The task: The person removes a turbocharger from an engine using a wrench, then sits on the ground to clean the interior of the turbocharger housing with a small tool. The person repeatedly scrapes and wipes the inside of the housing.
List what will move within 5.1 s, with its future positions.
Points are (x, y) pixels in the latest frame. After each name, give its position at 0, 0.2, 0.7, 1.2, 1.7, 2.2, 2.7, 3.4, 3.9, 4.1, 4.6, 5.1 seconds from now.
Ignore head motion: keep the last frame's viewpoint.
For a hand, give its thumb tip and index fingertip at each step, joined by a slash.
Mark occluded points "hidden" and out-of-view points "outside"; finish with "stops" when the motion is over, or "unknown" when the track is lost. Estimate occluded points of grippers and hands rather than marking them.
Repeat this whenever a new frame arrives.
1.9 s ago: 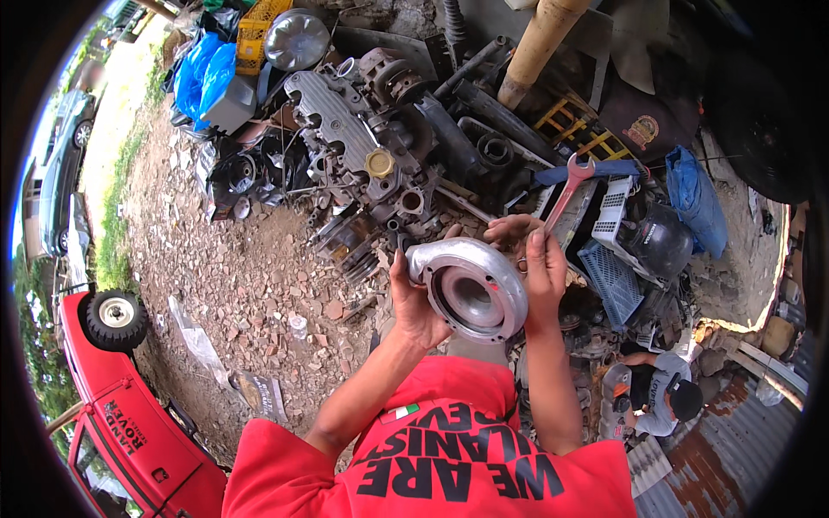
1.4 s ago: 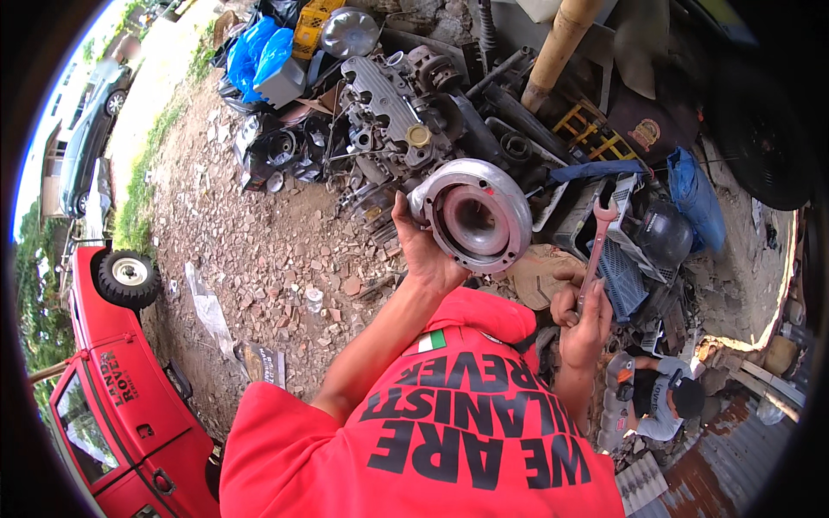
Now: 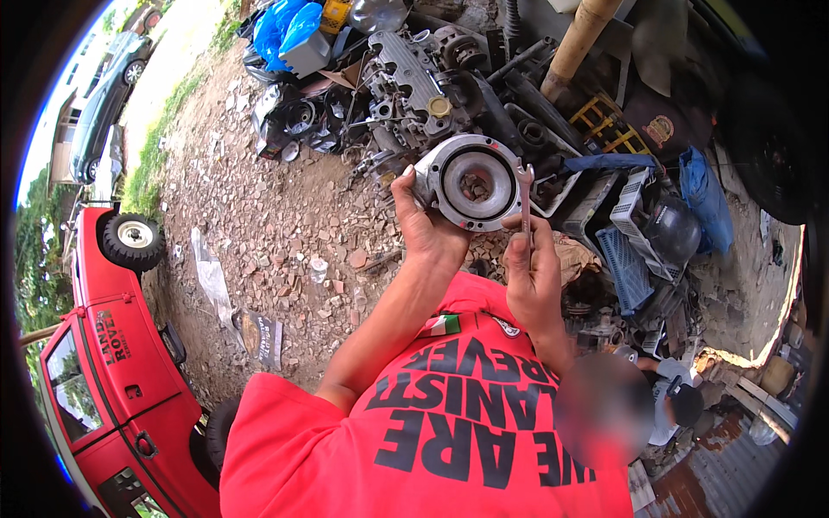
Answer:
silver turbocharger compressor housing: (473, 183) (470, 178) (457, 169) (460, 167) (461, 168) (465, 175) (464, 176) (488, 183) (481, 204) (439, 241) (418, 253) (438, 245)
silver combination wrench: (526, 218) (506, 227) (490, 237) (514, 228) (502, 240) (517, 216) (508, 208) (582, 211) (582, 205) (580, 215) (540, 257) (490, 271)
left hand: (403, 169)/(446, 154) (408, 164)/(443, 151) (403, 161)/(428, 145) (401, 161)/(427, 144) (400, 161)/(427, 146) (397, 171)/(427, 156) (395, 182)/(423, 160) (410, 173)/(452, 153) (395, 183)/(458, 148) (425, 187)/(485, 165) (415, 195)/(474, 170) (428, 168)/(504, 176)
right hand: (509, 236)/(504, 235) (513, 247)/(510, 241) (501, 256)/(505, 243) (515, 243)/(518, 234) (500, 257)/(504, 243) (492, 237)/(504, 228) (467, 236)/(493, 215) (559, 218)/(552, 218) (568, 215)/(546, 220) (561, 224)/(538, 227) (495, 273)/(500, 254) (458, 285)/(466, 261)

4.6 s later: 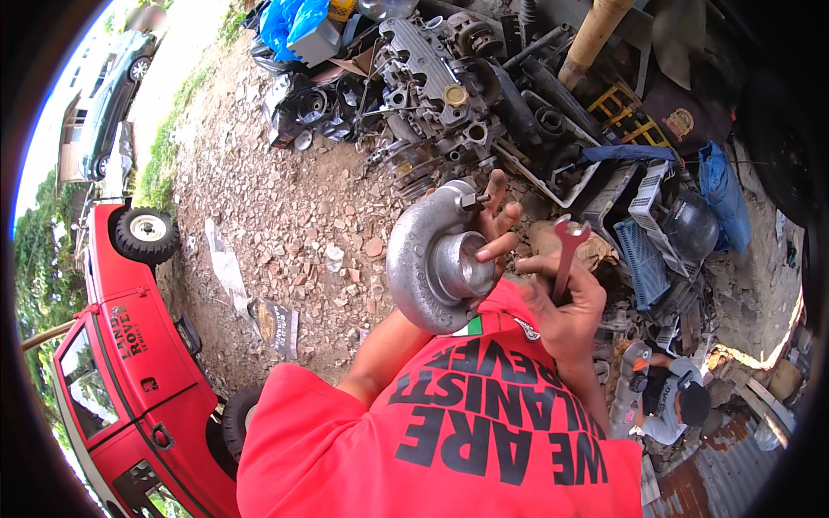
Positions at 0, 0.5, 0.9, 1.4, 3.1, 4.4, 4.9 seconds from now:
silver turbocharger compressor housing: (438, 258) (459, 246) (484, 235) (471, 221) (476, 223) (447, 115) (453, 120)
silver combination wrench: (563, 267) (512, 279) (532, 261) (553, 242) (556, 217) (501, 76) (502, 95)
left hand: (435, 197)/(497, 171) (448, 166)/(527, 175) (439, 191)/(511, 192) (432, 177)/(503, 172) (444, 185)/(498, 182) (423, 102)/(469, 109) (426, 106)/(466, 113)
right hand: (517, 283)/(523, 262) (479, 292)/(488, 268) (493, 284)/(490, 266) (543, 254)/(546, 240) (556, 225)/(558, 226) (501, 65)/(497, 67) (508, 80)/(491, 87)

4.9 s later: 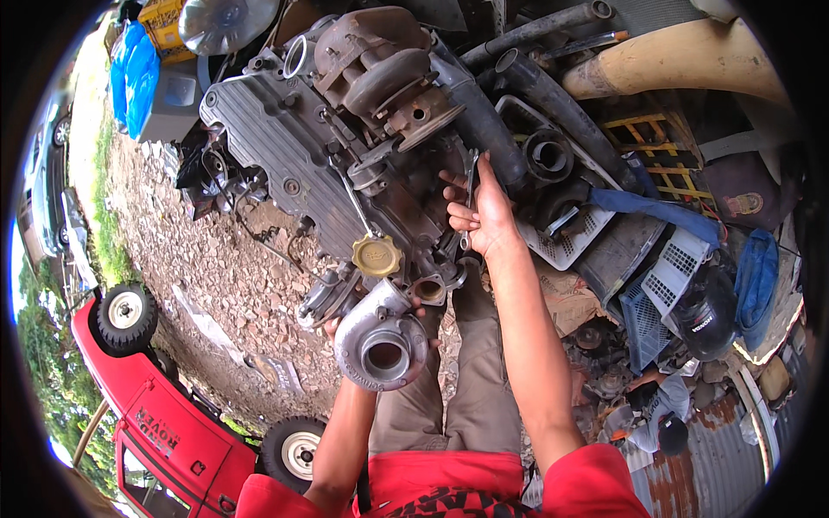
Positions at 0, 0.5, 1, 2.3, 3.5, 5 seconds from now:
silver turbocharger compressor housing: (381, 341) (405, 335) (394, 341) (404, 309) (369, 300) (393, 274)
silver combination wrench: (469, 198) (467, 187) (476, 165) (478, 189) (460, 93) (457, 130)
left hand: (328, 323)/(403, 292) (344, 321)/(430, 280) (334, 334)/(406, 290) (334, 297)/(418, 245) (309, 284)/(375, 240) (318, 270)/(399, 215)
right hand: (478, 157)/(446, 177) (477, 152)/(451, 165) (439, 153)/(447, 157) (494, 151)/(461, 175) (465, 82)/(457, 122) (466, 119)/(438, 126)

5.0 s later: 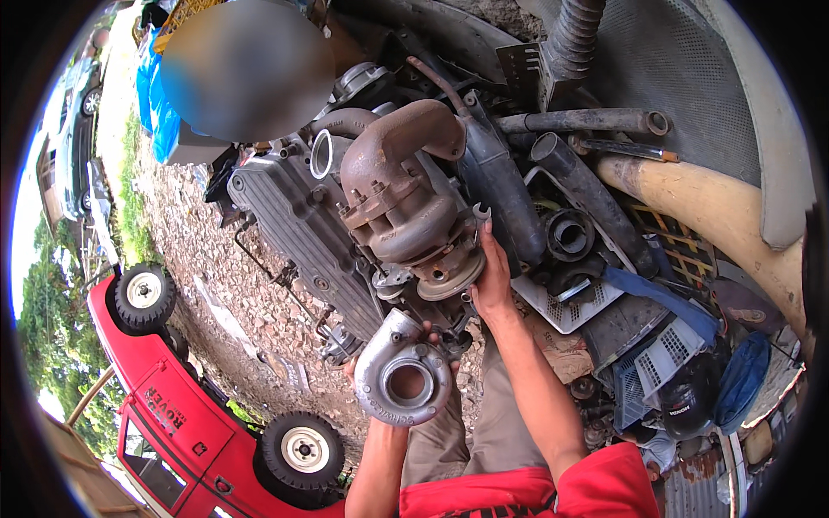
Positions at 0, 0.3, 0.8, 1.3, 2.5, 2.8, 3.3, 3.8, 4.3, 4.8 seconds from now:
silver turbocharger compressor housing: (403, 376) (397, 383) (393, 379) (393, 376) (406, 364) (404, 370) (378, 374) (331, 365) (317, 365) (325, 383)
silver combination wrench: (479, 233) (478, 248) (496, 241) (518, 209) (484, 223) (499, 223) (492, 313) (441, 282) (458, 332) (364, 397)
left hand: (343, 363)/(414, 325) (338, 375)/(407, 332) (340, 364)/(401, 324) (336, 367)/(406, 324) (357, 345)/(412, 308) (346, 356)/(413, 312) (321, 362)/(391, 319) (283, 357)/(340, 316) (273, 354)/(315, 313) (280, 374)/(328, 340)
right hand: (489, 227)/(462, 221) (483, 232)/(464, 221) (499, 237)/(496, 230) (492, 218)/(506, 220) (478, 224)/(479, 215) (487, 224)/(486, 223) (474, 280)/(463, 278) (450, 237)/(433, 235) (464, 295)/(446, 289) (346, 410)/(358, 381)

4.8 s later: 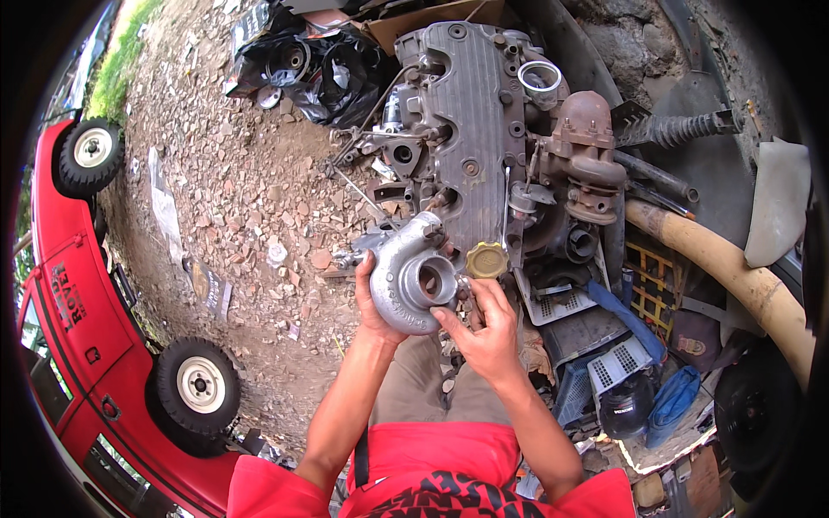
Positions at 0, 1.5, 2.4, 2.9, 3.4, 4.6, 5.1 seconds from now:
silver turbocharger compressor housing: (413, 278) (327, 433) (361, 474) (366, 472) (375, 474) outside (409, 516)
silver combination wrench: (471, 302) (460, 484) outside outside (494, 505) (522, 500) outside
left hand: (356, 251)/(427, 230) (242, 378)/(375, 393) (280, 411)/(395, 457) (265, 417)/(412, 440) (267, 434)/(439, 431) outside/(499, 458) (458, 487)/(480, 515)
right hand: (439, 315)/(461, 284) (446, 493)/(442, 469) (445, 505)/outside outside (496, 510)/(496, 502) (514, 509)/(552, 499) outside

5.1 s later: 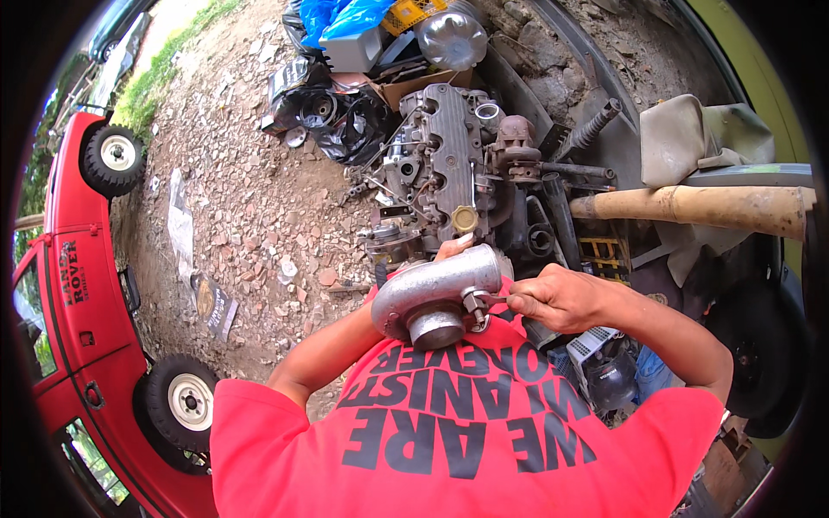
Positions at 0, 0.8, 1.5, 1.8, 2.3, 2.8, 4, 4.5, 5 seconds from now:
silver turbocharger compressor housing: (434, 298) (427, 301) (412, 280) (412, 252) (387, 230) (383, 230) (431, 285) (471, 328) (478, 377)
silver combination wrench: (505, 299) (502, 290) (477, 254) (479, 234) (470, 213) (450, 232) hidden (518, 317) hidden
left hand: (461, 225)/(484, 291) (438, 230)/(474, 287) (439, 254)/(450, 278) (443, 231)/(463, 249) (398, 203)/(429, 192) (370, 197)/(409, 182) (395, 261)/(429, 197) (459, 302)/(460, 293) (445, 391)/(449, 362)
right hand: (509, 303)/(528, 310) (511, 297)/(527, 286) (469, 260)/(493, 264) (477, 244)/(496, 256) (473, 224)/(484, 231) (457, 239)/(460, 236) (458, 273)/(464, 251) (507, 332)/(504, 319) (495, 378)/(485, 366)

